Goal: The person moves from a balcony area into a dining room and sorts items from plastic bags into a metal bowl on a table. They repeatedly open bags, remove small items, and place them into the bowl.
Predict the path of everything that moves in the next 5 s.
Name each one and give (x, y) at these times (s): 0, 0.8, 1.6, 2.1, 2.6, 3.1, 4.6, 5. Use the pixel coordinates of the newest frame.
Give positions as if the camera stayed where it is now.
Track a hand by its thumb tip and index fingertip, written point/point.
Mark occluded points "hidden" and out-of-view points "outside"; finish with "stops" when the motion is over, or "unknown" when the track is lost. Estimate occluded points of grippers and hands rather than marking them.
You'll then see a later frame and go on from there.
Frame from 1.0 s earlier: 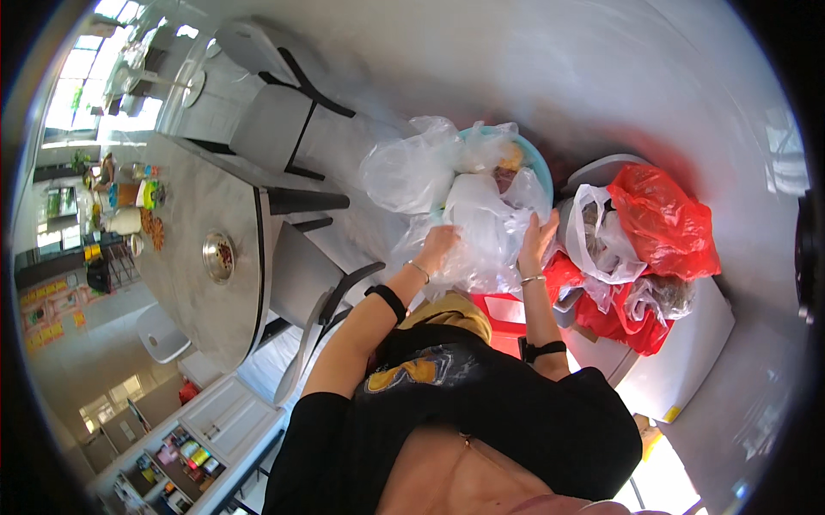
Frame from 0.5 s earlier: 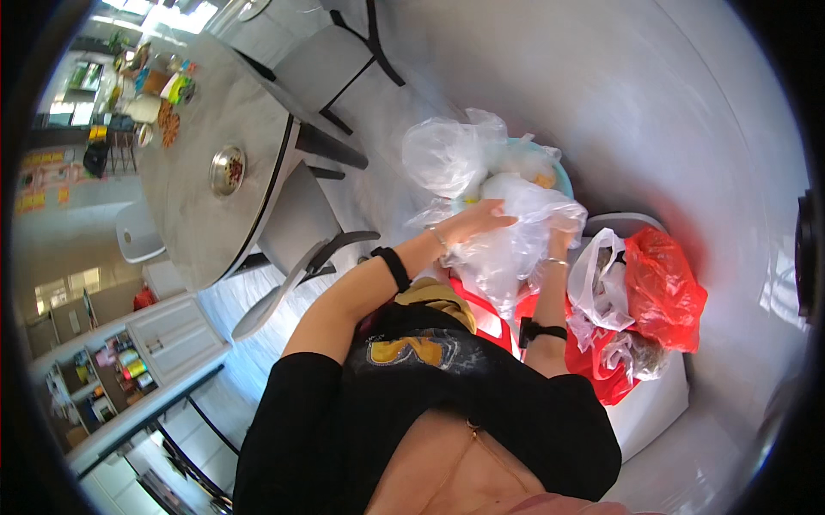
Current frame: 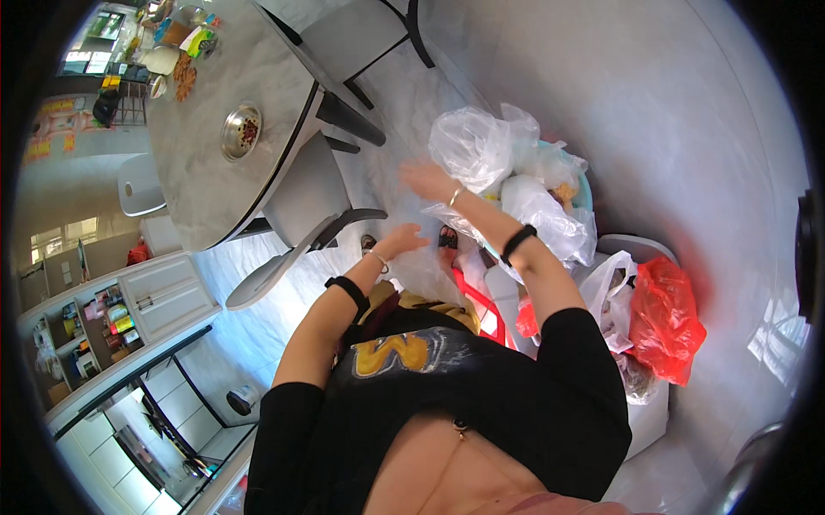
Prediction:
small empty clear plastic bag: (415, 268) (384, 268) (350, 287) (354, 281) (344, 294) (321, 261) (270, 460) (281, 465)
puffy translucent plastic bag: (480, 144) (545, 171) (551, 174) (550, 169) (547, 184) (517, 213) hidden hidden
clear plastic bag with food: (462, 216) (462, 216) (521, 204) (507, 210) (507, 210) hidden hidden hidden
left hand: (429, 242)/(417, 230) (383, 234)/(374, 222) (346, 252)/(336, 244) (350, 244)/(342, 236) (334, 259)/(326, 252) (283, 266)/(292, 246) (258, 463)/(258, 455) (284, 463)/(291, 465)
right hand: (418, 183)/(410, 178) (511, 190)/(519, 178) (541, 229)/(544, 200) (503, 188)/(502, 169) (543, 208)/(552, 187) (457, 218)/(460, 180) (267, 450)/(259, 450) (277, 471)/(278, 470)

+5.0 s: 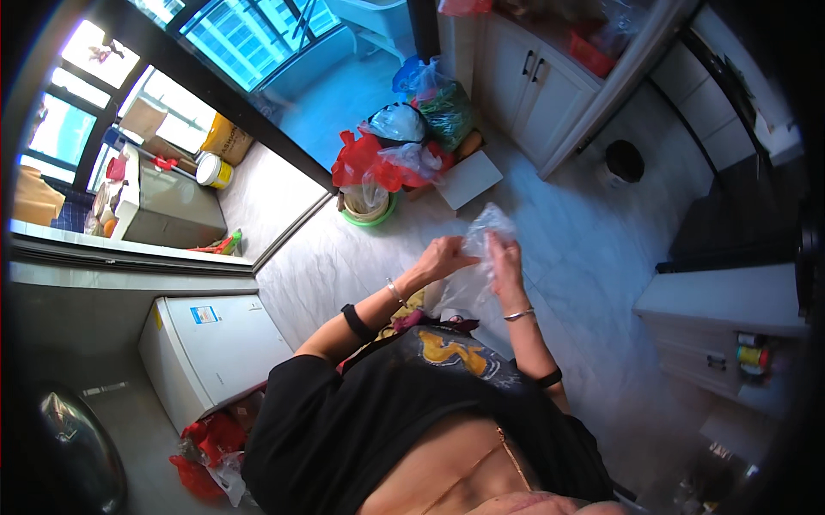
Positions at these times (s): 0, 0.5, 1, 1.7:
small empty clear plastic bag: (480, 255) (475, 197) (473, 177) (454, 149)
left hand: (472, 263)/(462, 248) (457, 179)/(467, 172) (438, 181)/(440, 168) (422, 161)/(422, 150)
right hand: (491, 235)/(489, 239) (499, 217)/(509, 209) (502, 161)/(498, 157) (483, 138)/(490, 127)

